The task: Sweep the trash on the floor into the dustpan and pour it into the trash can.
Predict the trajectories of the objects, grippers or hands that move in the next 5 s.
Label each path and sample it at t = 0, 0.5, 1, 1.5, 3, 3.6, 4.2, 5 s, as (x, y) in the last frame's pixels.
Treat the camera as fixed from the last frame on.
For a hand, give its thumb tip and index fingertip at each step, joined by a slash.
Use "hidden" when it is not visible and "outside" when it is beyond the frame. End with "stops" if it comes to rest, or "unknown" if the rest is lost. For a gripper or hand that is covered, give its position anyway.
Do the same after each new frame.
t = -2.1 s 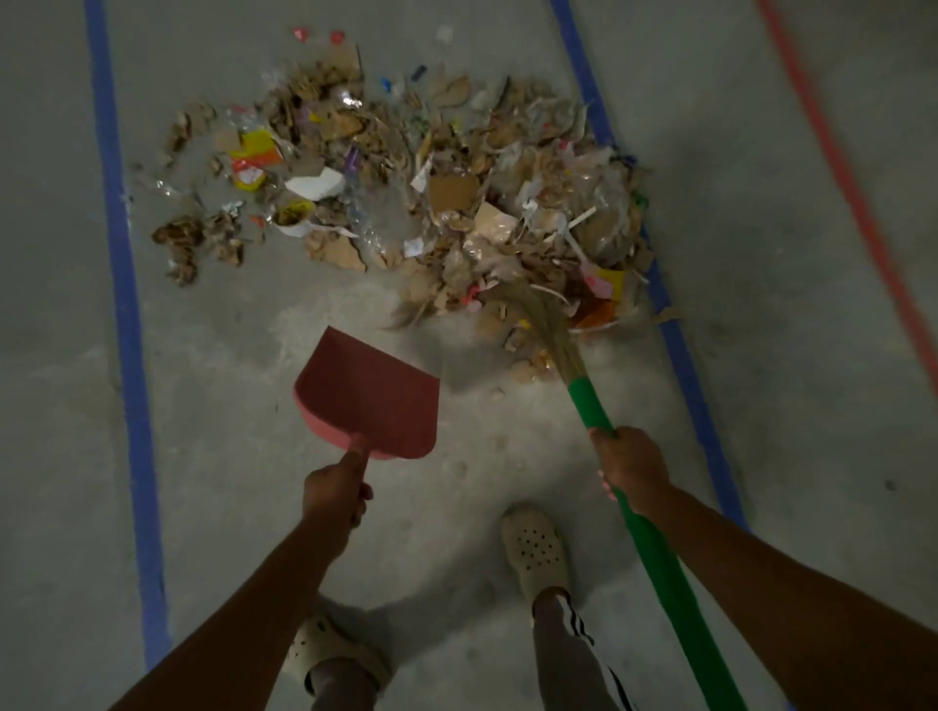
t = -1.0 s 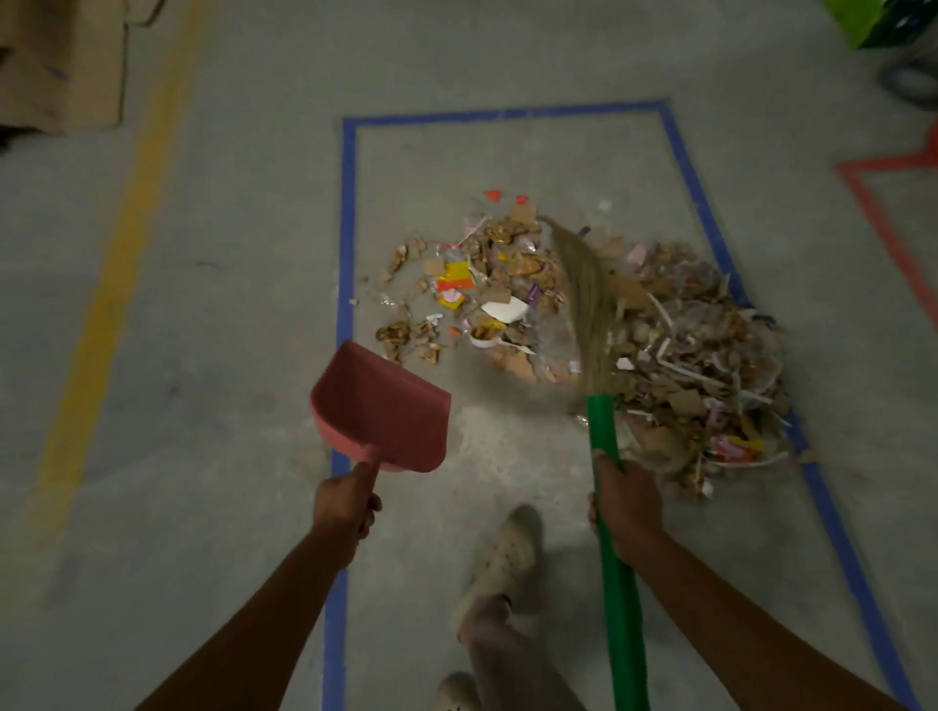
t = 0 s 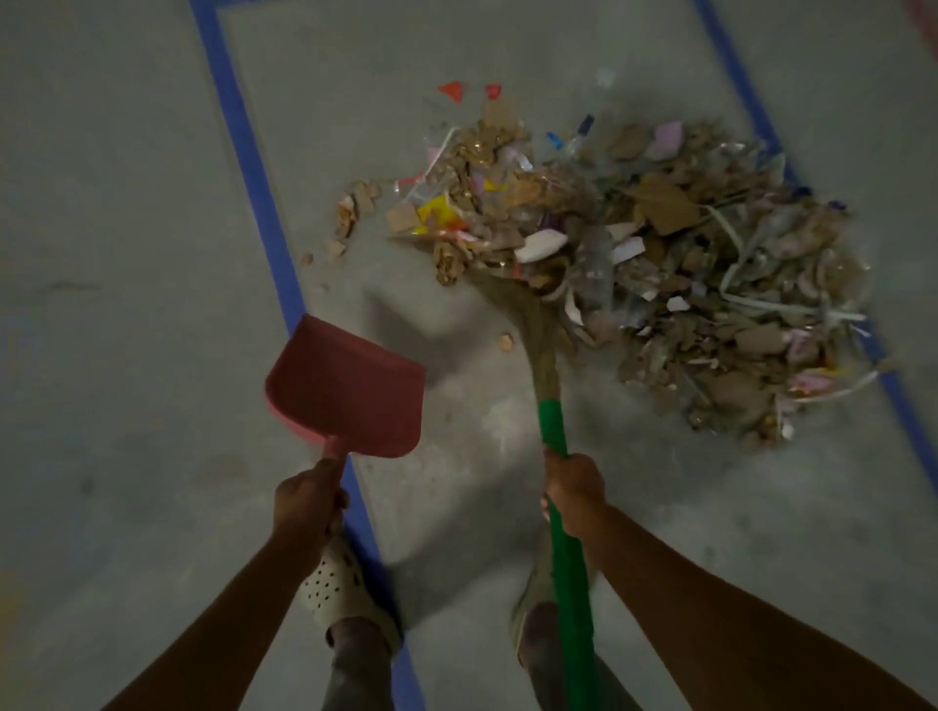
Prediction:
pink plastic dustpan: (347, 390) (342, 312) (237, 311) (136, 359) (343, 177) (494, 117) (468, 81) (306, 20)
grass broom with green handle: (555, 447) (576, 424) (435, 375) (331, 395) (494, 276) (625, 287) (639, 263) (387, 145)
pile of cardboard and plastic scraps: (667, 264) (675, 245) (643, 255) (643, 255) (690, 228) (724, 229) (721, 179) (644, 144)
left hand: (342, 436)/(344, 485) (319, 360)/(312, 412) (216, 359)/(214, 421) (119, 400)/(121, 457) (319, 207)/(308, 246) (455, 149)/(444, 176) (418, 110)/(395, 140) (280, 47)/(253, 86)
right hand: (547, 446)/(547, 480) (560, 446)/(545, 473) (417, 397)/(413, 428) (318, 399)/(346, 420) (485, 268)/(481, 302) (616, 287)/(588, 311) (618, 272)/(591, 284) (382, 148)/(393, 170)

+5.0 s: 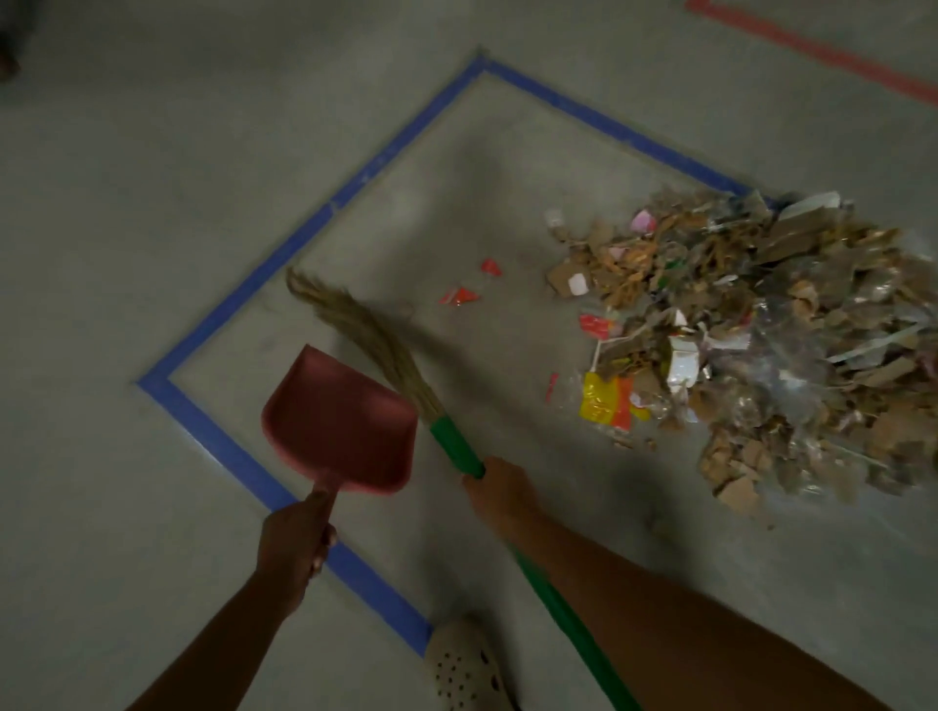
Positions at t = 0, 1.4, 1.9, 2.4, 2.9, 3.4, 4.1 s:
pink plastic dustpan: (342, 422) (661, 331) (625, 512) (573, 615) (712, 495) (818, 491) hidden
grass broom with green handle: (463, 457) outside (894, 611) (829, 708) outside outside hidden
pile of cardboard and plastic scraps: (755, 337) (920, 336) (876, 367) (876, 367) (895, 354) outside outside
left hand: (334, 471)/(331, 533) (622, 399)/(630, 443) (600, 582)/(609, 644) (551, 687)/outside (679, 554)/(695, 595) (775, 550)/(786, 597) unknown
right hand: (467, 470)/(481, 475) outside/(926, 482) (897, 633)/(901, 666) outside outside outside unknown

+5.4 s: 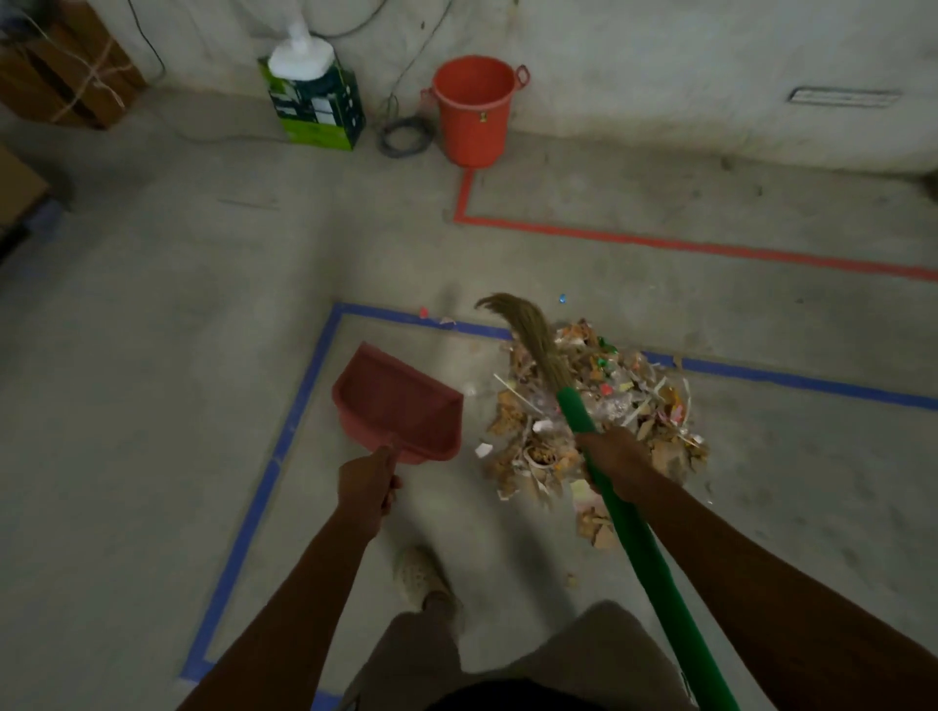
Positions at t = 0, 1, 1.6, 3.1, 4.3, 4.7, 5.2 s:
pink plastic dustpan: (399, 406) (323, 254) (366, 286) (482, 381) (512, 409) (512, 407) (510, 358)
grass broom with green handle: (586, 435) (410, 308) (429, 368) (519, 501) (497, 450) (490, 453) (481, 432)
pile of cardboard and plastic scraps: (594, 418) (594, 418) (594, 418) (583, 403) (589, 397) (582, 393) (577, 374)
left hand: (392, 448)/(397, 471) (308, 278)/(304, 289) (348, 297)/(335, 311) (463, 363)/(451, 364) (507, 404)/(490, 402) (500, 403)/(482, 403) (493, 351)/(470, 352)
right hand: (576, 438)/(583, 456) (408, 309)/(403, 322) (425, 367)/(420, 378) (519, 501)/(498, 507) (496, 450)/(482, 457) (489, 453)/(474, 462) (480, 432)/(457, 445)

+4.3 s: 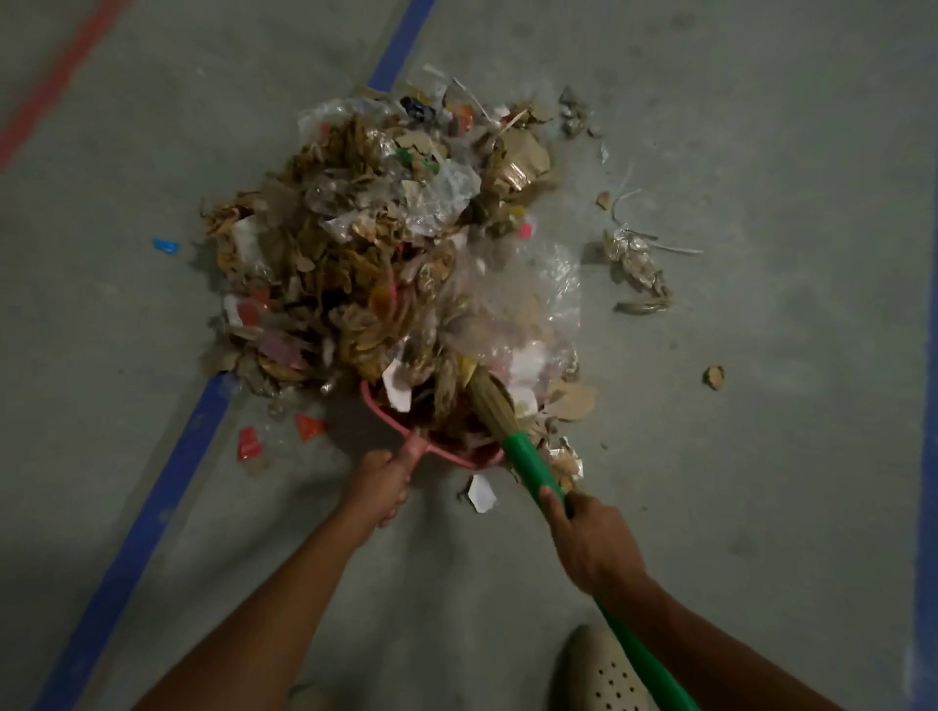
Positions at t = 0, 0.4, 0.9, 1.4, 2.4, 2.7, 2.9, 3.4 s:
pink plastic dustpan: (435, 418) (462, 425) hidden hidden hidden hidden hidden hidden
grass broom with green handle: (538, 478) (604, 524) hidden hidden hidden hidden hidden hidden
pile of cardboard and plastic scraps: (403, 264) (403, 265) (407, 207) (311, 38) hidden outside hidden hidden
left hand: (421, 430)/(406, 473) (447, 459)/(434, 516) unknown
right hand: (544, 483)/(549, 520) (614, 531)/(622, 579) unknown

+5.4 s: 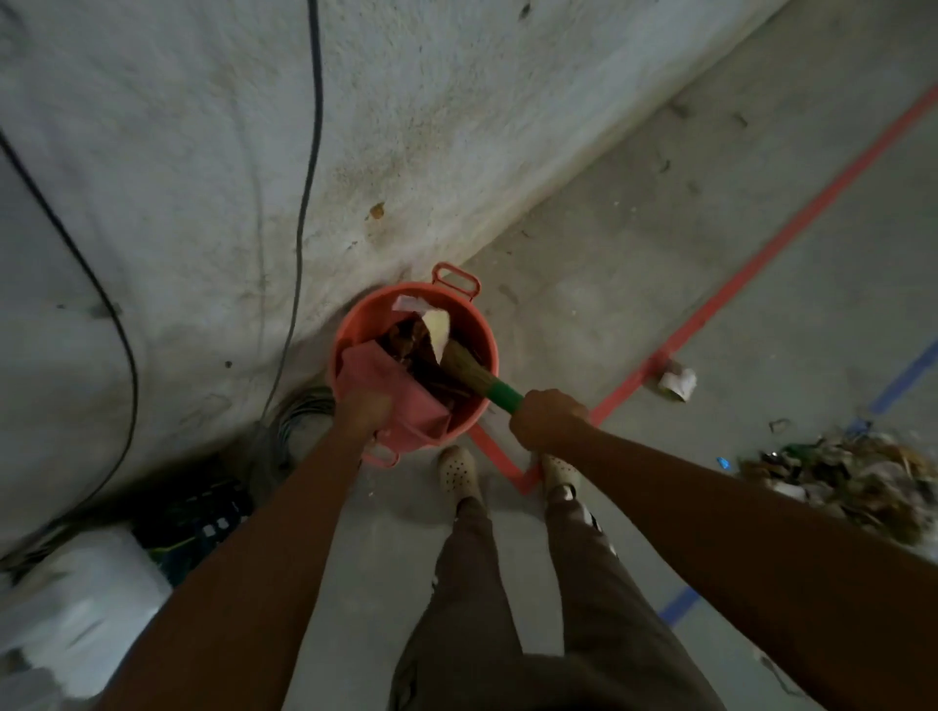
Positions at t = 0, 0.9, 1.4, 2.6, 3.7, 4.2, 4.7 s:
pink plastic dustpan: (393, 396) (381, 509) (383, 469) (559, 655) (484, 530) (495, 537) (620, 549)
grass broom with green handle: (507, 397) (582, 549) (554, 536) outside (578, 609) (596, 596) (716, 672)
left hand: (385, 402)/(381, 404) (377, 532)/(378, 532) (374, 486)/(371, 514) (540, 675)/(530, 706) (465, 576)/(464, 594) (481, 562)/(471, 589) (596, 571)/(577, 597)
right hand: (521, 413)/(536, 425) (600, 571)/(618, 582) (572, 553)/(589, 581) outside (575, 620)/(568, 635) (595, 597)/(585, 614) (713, 684)/(696, 691)

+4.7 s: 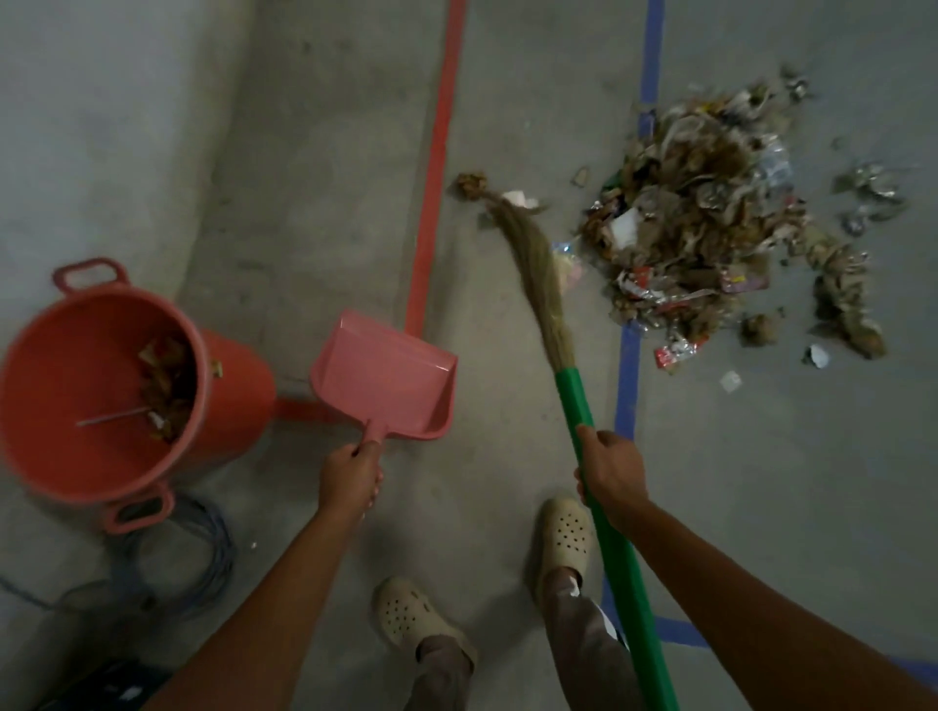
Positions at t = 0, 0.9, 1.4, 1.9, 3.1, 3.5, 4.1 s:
pink plastic dustpan: (385, 378) (409, 180) (495, 188) (542, 230) (624, 278) (645, 277) (644, 272)
grass broom with green handle: (579, 415) (512, 239) (639, 292) (667, 315) (781, 380) (720, 358) (762, 341)
left hand: (377, 422)/(377, 465) (396, 222)/(396, 241) (468, 219)/(463, 238) (523, 252)/(508, 281) (596, 271)/(575, 285) (627, 282)/(603, 295) (615, 283)/(609, 297)
right hand: (582, 429)/(576, 453) (506, 237)/(511, 258) (638, 296)/(634, 320) (669, 324)/(671, 344) (786, 381)/(761, 403) (722, 360)/(711, 381) (767, 345)/(746, 364)

